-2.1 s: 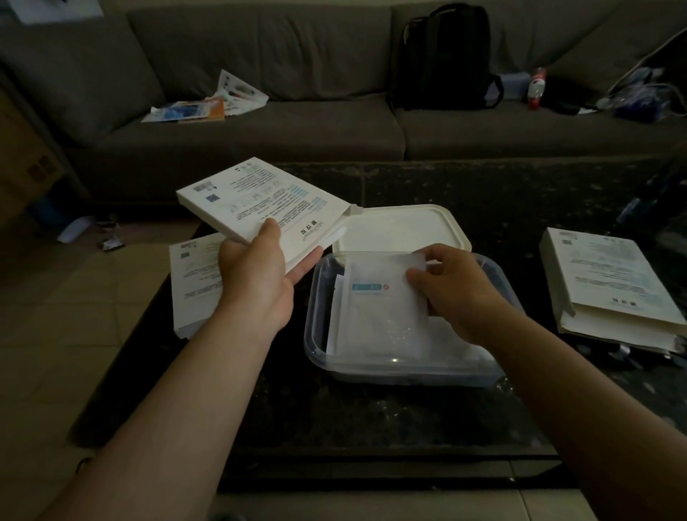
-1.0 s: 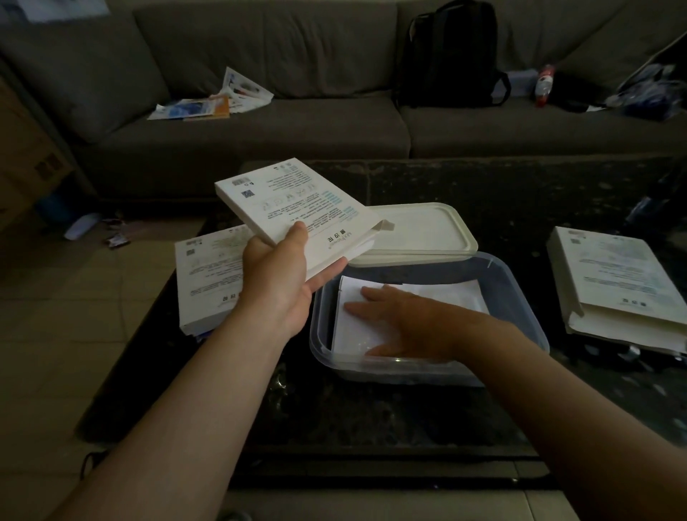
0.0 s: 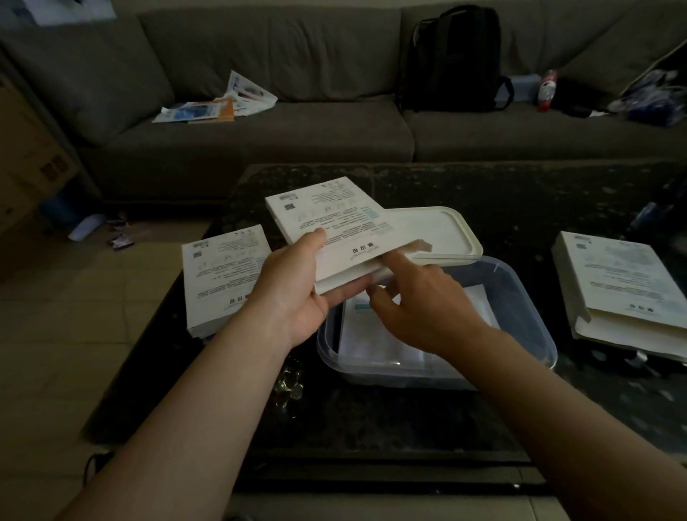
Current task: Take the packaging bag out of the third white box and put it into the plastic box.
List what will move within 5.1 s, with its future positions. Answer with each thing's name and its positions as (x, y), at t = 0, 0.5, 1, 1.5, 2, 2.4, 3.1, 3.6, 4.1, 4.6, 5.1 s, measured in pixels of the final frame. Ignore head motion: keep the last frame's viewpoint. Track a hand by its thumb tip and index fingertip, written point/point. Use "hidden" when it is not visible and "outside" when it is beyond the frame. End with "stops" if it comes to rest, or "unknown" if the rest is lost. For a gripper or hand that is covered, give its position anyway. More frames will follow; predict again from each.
white cardboard box: (339, 228) (320, 224) (312, 219) (319, 213) (334, 217) (335, 220) (341, 224) (339, 225) (351, 228) (484, 233) (671, 263)
white packaging bag with blue label: hidden (361, 279) (456, 201) (460, 294) (429, 313) (448, 316) (457, 326) (459, 326) (463, 320) stops
left hand: (329, 231)/(339, 225) (315, 237)/(323, 227) (318, 229)/(319, 217) (323, 222)/(322, 214) (334, 224)/(334, 215) (334, 227)/(337, 218) (339, 230)/(342, 221) (334, 231)/(338, 223) (323, 226)/(343, 226) (454, 229)/(469, 232) (618, 248)/(633, 252)
right hand: (365, 283)/(366, 243) (393, 274)/(382, 257) (498, 219)/(490, 210) (479, 251)/(479, 213) (428, 301)/(418, 254) (409, 340)/(401, 295) (415, 356)/(438, 288) (414, 353)/(438, 292) (438, 225)/(423, 230) (576, 228)/(569, 226) outside

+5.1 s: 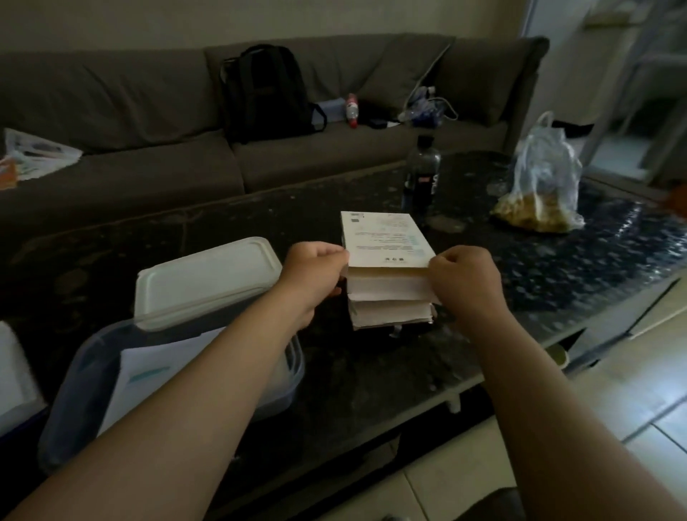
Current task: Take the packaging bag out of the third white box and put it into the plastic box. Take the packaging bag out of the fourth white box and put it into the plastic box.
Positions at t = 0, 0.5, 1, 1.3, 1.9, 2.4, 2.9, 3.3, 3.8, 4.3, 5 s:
white cardboard box: (13, 376) (13, 376) (13, 376) (13, 376) (40, 367) (54, 360) (47, 356) (107, 311) (191, 288) (192, 294) (184, 289)
left hand: (346, 249)/(355, 250) (345, 273)/(360, 276) (335, 261)/(340, 266) (248, 257)/(259, 260) outside outside outside outside (106, 334)/(82, 297) (112, 340)/(92, 302) (107, 340)/(76, 302)
right hand: (438, 260)/(426, 269) (428, 274)/(426, 276) (402, 254)/(408, 253) (286, 243)/(290, 241) outside outside outside (32, 330)/(45, 320) (118, 346)/(99, 314) (128, 351)/(118, 339) (126, 354)/(116, 327)

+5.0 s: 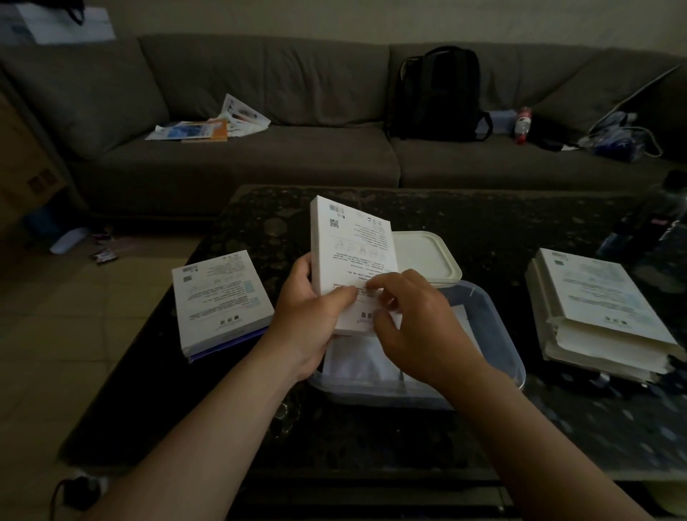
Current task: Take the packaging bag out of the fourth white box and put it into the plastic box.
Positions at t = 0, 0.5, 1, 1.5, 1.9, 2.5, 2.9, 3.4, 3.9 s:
white cardboard box: (353, 261) (351, 259) (349, 259) (355, 262) (331, 258) (329, 266) (331, 268) (339, 252) (343, 249)
left hand: (356, 289)/(334, 250) (357, 289)/(332, 250) (353, 292)/(329, 252) (368, 291)/(340, 248) (336, 275)/(313, 247) (331, 273)/(316, 255) (330, 273)/(317, 258) (340, 265)/(319, 240) (339, 262)/(327, 241)
right hand: (370, 307)/(366, 281) (367, 310)/(361, 299) (366, 319)/(365, 313) (368, 306)/(370, 307) (367, 312)/(368, 305) (369, 321)/(367, 309) (369, 324)/(364, 307) (396, 277)/(401, 287) (389, 295)/(400, 274)

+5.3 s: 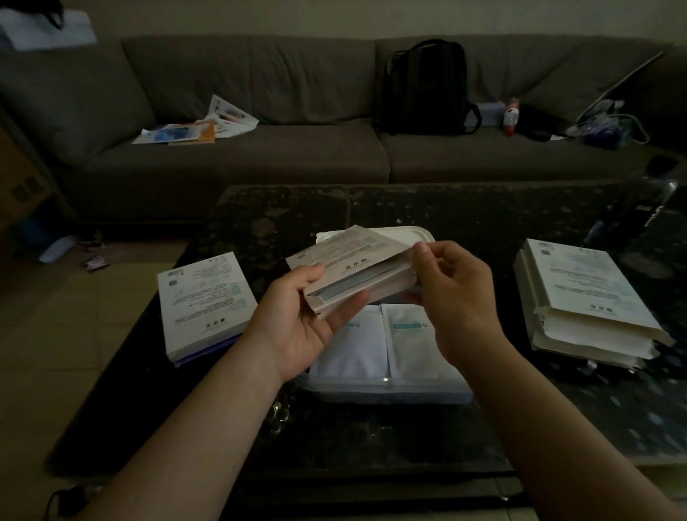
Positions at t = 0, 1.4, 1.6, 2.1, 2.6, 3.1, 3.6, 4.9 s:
white cardboard box: (351, 265) (310, 259) (310, 259) (312, 263) (313, 262) (293, 256) (270, 251) (291, 251)
white packaging bag with blue label: hidden hidden hidden (321, 301) (328, 287) (394, 285) (354, 326) (351, 339)
left hand: (329, 266)/(344, 257) (300, 273)/(303, 258) (303, 273)/(301, 259) (313, 273)/(314, 262) (311, 268)/(309, 258) (297, 264)/(289, 251) (279, 259)/(263, 248) (292, 259)/(278, 248)
right hand: (419, 245)/(409, 248) (327, 319)/(327, 287) (329, 314)/(335, 301) (347, 304)/(342, 303) (368, 285)/(363, 267) (434, 234)/(442, 231) (363, 284)/(361, 272) (331, 363)/(328, 316)

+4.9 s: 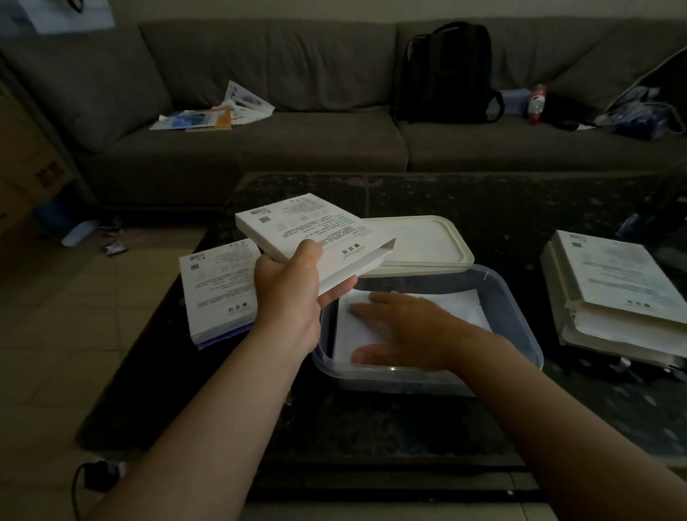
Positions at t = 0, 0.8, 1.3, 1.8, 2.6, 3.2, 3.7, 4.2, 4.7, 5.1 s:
white cardboard box: (316, 236) (327, 235) (334, 238) (322, 241) (314, 244) (318, 241) (322, 242) (324, 244) (328, 242) (338, 244)
white packaging bag with blue label: hidden hidden hidden (355, 274) (432, 238) (455, 309) (453, 327) (454, 333) (454, 346) (454, 346)
left hand: (317, 244)/(301, 234) (321, 242)/(311, 231) (332, 245)/(326, 230) (324, 249)/(317, 238) (324, 252)/(314, 236) (323, 252)/(310, 237) (326, 252)/(312, 236) (328, 253)/(313, 238) (328, 251)/(317, 236) (339, 254)/(328, 238)
right hand: (355, 351)/(350, 304) (367, 279)/(367, 238) (384, 272)/(377, 255) (387, 269)/(390, 260) (485, 212)/(484, 201) (462, 261)/(447, 252) (400, 342)/(400, 293) (412, 360)/(422, 298) (404, 314)/(408, 282) (388, 284)/(390, 269)

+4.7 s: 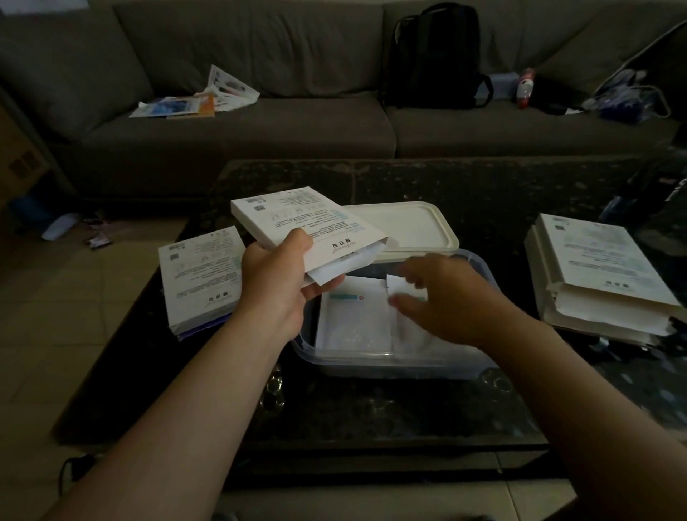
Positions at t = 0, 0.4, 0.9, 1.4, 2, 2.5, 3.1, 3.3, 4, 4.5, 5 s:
white cardboard box: (308, 228) (318, 229) (309, 228) (287, 220) (269, 214) (274, 217) (291, 219) (290, 218) (311, 227) (299, 227) (307, 222)
white packaging bag with blue label: (346, 264) (346, 268) (373, 238) (408, 258) (359, 304) (355, 310) (355, 312) stops
white packaging bag with blue label: hidden hidden hidden hidden hidden hidden hidden hidden (339, 262) (419, 195) (440, 286)
left hand: (308, 237)/(297, 223) (319, 240)/(308, 224) (316, 239)/(308, 225) (293, 232)/(285, 219) (280, 224)/(264, 216) (282, 225)/(266, 217) (294, 228)/(279, 219) (292, 224)/(281, 215) (308, 237)/(303, 222) (310, 237)/(300, 224) (311, 231)/(298, 216)
right hand: (386, 299)/(391, 267) (368, 270)/(370, 254) (408, 220)/(408, 209) (448, 212)/(441, 210) (370, 281)/(361, 250) (339, 343)/(331, 281) (339, 343)/(334, 289) (347, 265)/(354, 241) (363, 256)/(355, 239) (456, 195)/(453, 187) (457, 233)/(456, 231)

